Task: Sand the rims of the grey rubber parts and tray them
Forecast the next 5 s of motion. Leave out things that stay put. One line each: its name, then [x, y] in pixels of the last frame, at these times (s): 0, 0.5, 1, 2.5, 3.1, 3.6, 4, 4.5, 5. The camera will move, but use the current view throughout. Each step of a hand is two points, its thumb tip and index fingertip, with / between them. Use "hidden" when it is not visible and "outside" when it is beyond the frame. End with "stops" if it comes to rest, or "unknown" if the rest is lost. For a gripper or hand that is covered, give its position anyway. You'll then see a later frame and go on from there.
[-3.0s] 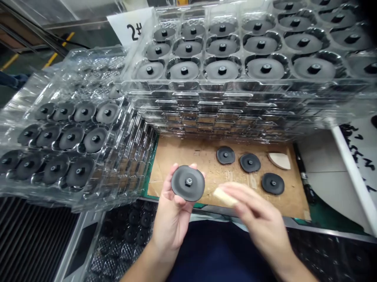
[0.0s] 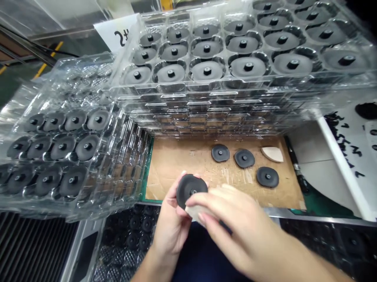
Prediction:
grey rubber disc: [192, 192] [192, 183] [207, 212] [201, 212] [187, 180] [189, 194] [198, 204] [201, 198] [200, 211]
beige sanding sponge wedge: [197, 212] [185, 197] hidden hidden [204, 173] [194, 210] [199, 179] [228, 183] [182, 186]
left hand: [197, 199]/[190, 174] [191, 207]/[193, 177] [209, 209]/[217, 189] [192, 211]/[204, 174] [178, 186]/[185, 165] [190, 203]/[190, 173] [187, 211]/[202, 184] [186, 204]/[205, 178] [188, 206]/[209, 189]
right hand: [194, 205]/[181, 200] [200, 204]/[185, 195] [224, 188]/[207, 188] [209, 189]/[186, 195] [207, 176]/[198, 162] [202, 212]/[186, 210] [215, 176]/[196, 181] [232, 184]/[224, 176] [211, 198]/[189, 197]

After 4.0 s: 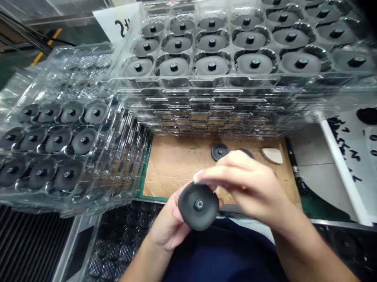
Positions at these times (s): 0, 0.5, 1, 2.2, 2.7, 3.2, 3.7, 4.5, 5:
grey rubber disc: [199, 205] [201, 199] [200, 212] [196, 194] [204, 197] [200, 198] [193, 190] [202, 196] [210, 211]
beige sanding sponge wedge: [200, 179] [228, 184] [183, 186] [200, 214] [198, 191] [196, 172] [223, 173] [212, 178] [203, 183]
left hand: [187, 213]/[203, 184] [186, 205]/[206, 178] [188, 207]/[210, 190] [204, 203]/[200, 176] [201, 200]/[205, 174] [189, 202]/[208, 182] [184, 198]/[195, 174] [201, 209]/[198, 176] [199, 228]/[214, 187]
right hand: [217, 177]/[197, 181] [232, 185]/[224, 177] [213, 200]/[190, 198] [200, 214]/[183, 207] [225, 191]/[207, 184] [208, 175]/[192, 175] [220, 180]/[211, 169] [226, 196]/[206, 191] [223, 189]/[202, 188]

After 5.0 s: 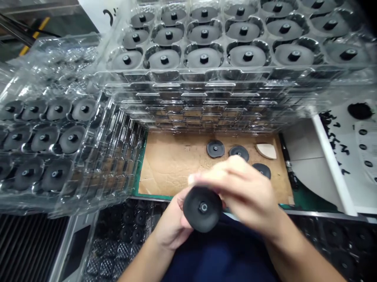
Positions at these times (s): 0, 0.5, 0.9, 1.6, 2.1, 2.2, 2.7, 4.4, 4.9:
grey rubber disc: [203, 208] [203, 205] [200, 203] [183, 193] [182, 192] [195, 191] [196, 196] [153, 227] [142, 254]
beige sanding sponge wedge: [194, 180] [222, 173] [191, 186] [216, 159] [212, 175] hidden hidden [197, 181] [197, 181]
left hand: [190, 224]/[207, 184] [194, 220]/[204, 181] [204, 200]/[202, 180] [173, 202]/[183, 172] [153, 202]/[171, 167] [182, 215]/[157, 166] [196, 222]/[162, 178] [138, 248]/[141, 240] [123, 271]/[120, 267]
right hand: [215, 186]/[194, 184] [221, 174]/[214, 167] [200, 191]/[187, 185] [213, 161]/[202, 157] [204, 177]/[197, 172] [206, 180]/[199, 177] [206, 217]/[200, 208] unknown

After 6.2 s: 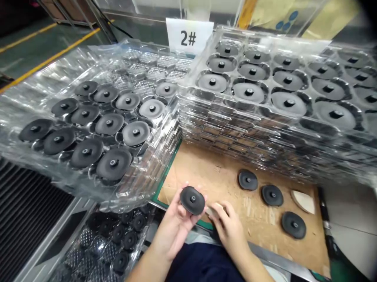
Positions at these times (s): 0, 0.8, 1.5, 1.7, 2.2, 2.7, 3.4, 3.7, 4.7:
beige sanding sponge wedge: [213, 210] [218, 217] [243, 233] [249, 216] [226, 207] [232, 196] [236, 219] [240, 213] [247, 209]
grey rubber disc: [193, 200] [224, 205] [251, 220] [251, 218] [231, 200] [227, 198] [233, 205] [234, 207] [233, 203]
left hand: [184, 206]/[187, 185] [234, 215]/[224, 186] [255, 238]/[241, 195] [256, 235]/[239, 193] [226, 200]/[222, 179] [227, 203]/[216, 179] [241, 223]/[221, 190] [243, 223]/[220, 190] [239, 216]/[222, 183]
right hand: [213, 211]/[208, 205] [239, 220]/[223, 207] [278, 243]/[263, 225] [283, 242]/[268, 226] [235, 210]/[230, 199] [240, 199]/[233, 191] [255, 223]/[243, 219] [257, 224]/[245, 221] [254, 210]/[242, 202]

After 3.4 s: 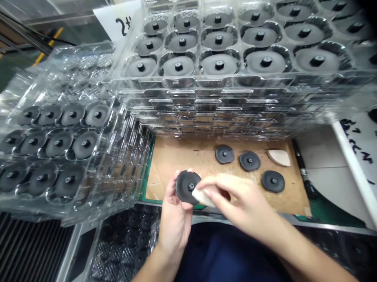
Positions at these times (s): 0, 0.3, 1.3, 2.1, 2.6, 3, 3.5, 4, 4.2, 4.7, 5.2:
beige sanding sponge wedge: [203, 197] [206, 191] [218, 185] [209, 191] [202, 182] [216, 192] [198, 187] [207, 204] [203, 214] [217, 192] [204, 177]
grey rubber disc: [189, 186] [190, 188] [192, 184] [200, 196] [207, 207] [197, 188] [204, 202] [202, 195] [205, 201] [213, 209] hidden
left hand: [193, 200]/[180, 176] [195, 200]/[179, 176] [189, 195]/[186, 168] [201, 203]/[196, 176] [202, 218]/[207, 187] [188, 195]/[195, 174] [205, 199]/[203, 178] [210, 206]/[202, 178] [212, 212]/[206, 181] [216, 218]/[210, 180] unknown
right hand: [207, 196]/[196, 197] [207, 197]/[196, 198] [214, 184]/[205, 180] [218, 190]/[205, 189] [214, 185]/[196, 189] [215, 192]/[211, 190] [216, 192]/[203, 178] [207, 206]/[192, 197] [217, 210]/[200, 198] [236, 212]/[212, 204] [218, 191]/[201, 190]

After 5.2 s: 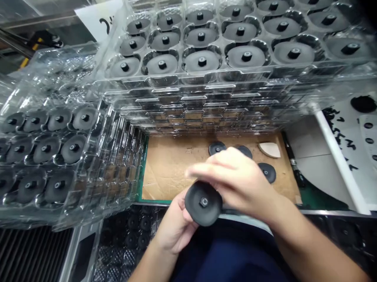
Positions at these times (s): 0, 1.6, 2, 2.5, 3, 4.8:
beige sanding sponge wedge: [192, 173] [195, 165] [207, 174] [178, 211] hidden [213, 181]
grey rubber disc: hidden [190, 191] [183, 185] [188, 188] [193, 200] [185, 192]
right hand: [205, 185]/[189, 186] [198, 174]/[185, 174] [206, 178]/[198, 171] [193, 202]/[178, 197] [201, 181]/[186, 185] [211, 182]/[205, 176]

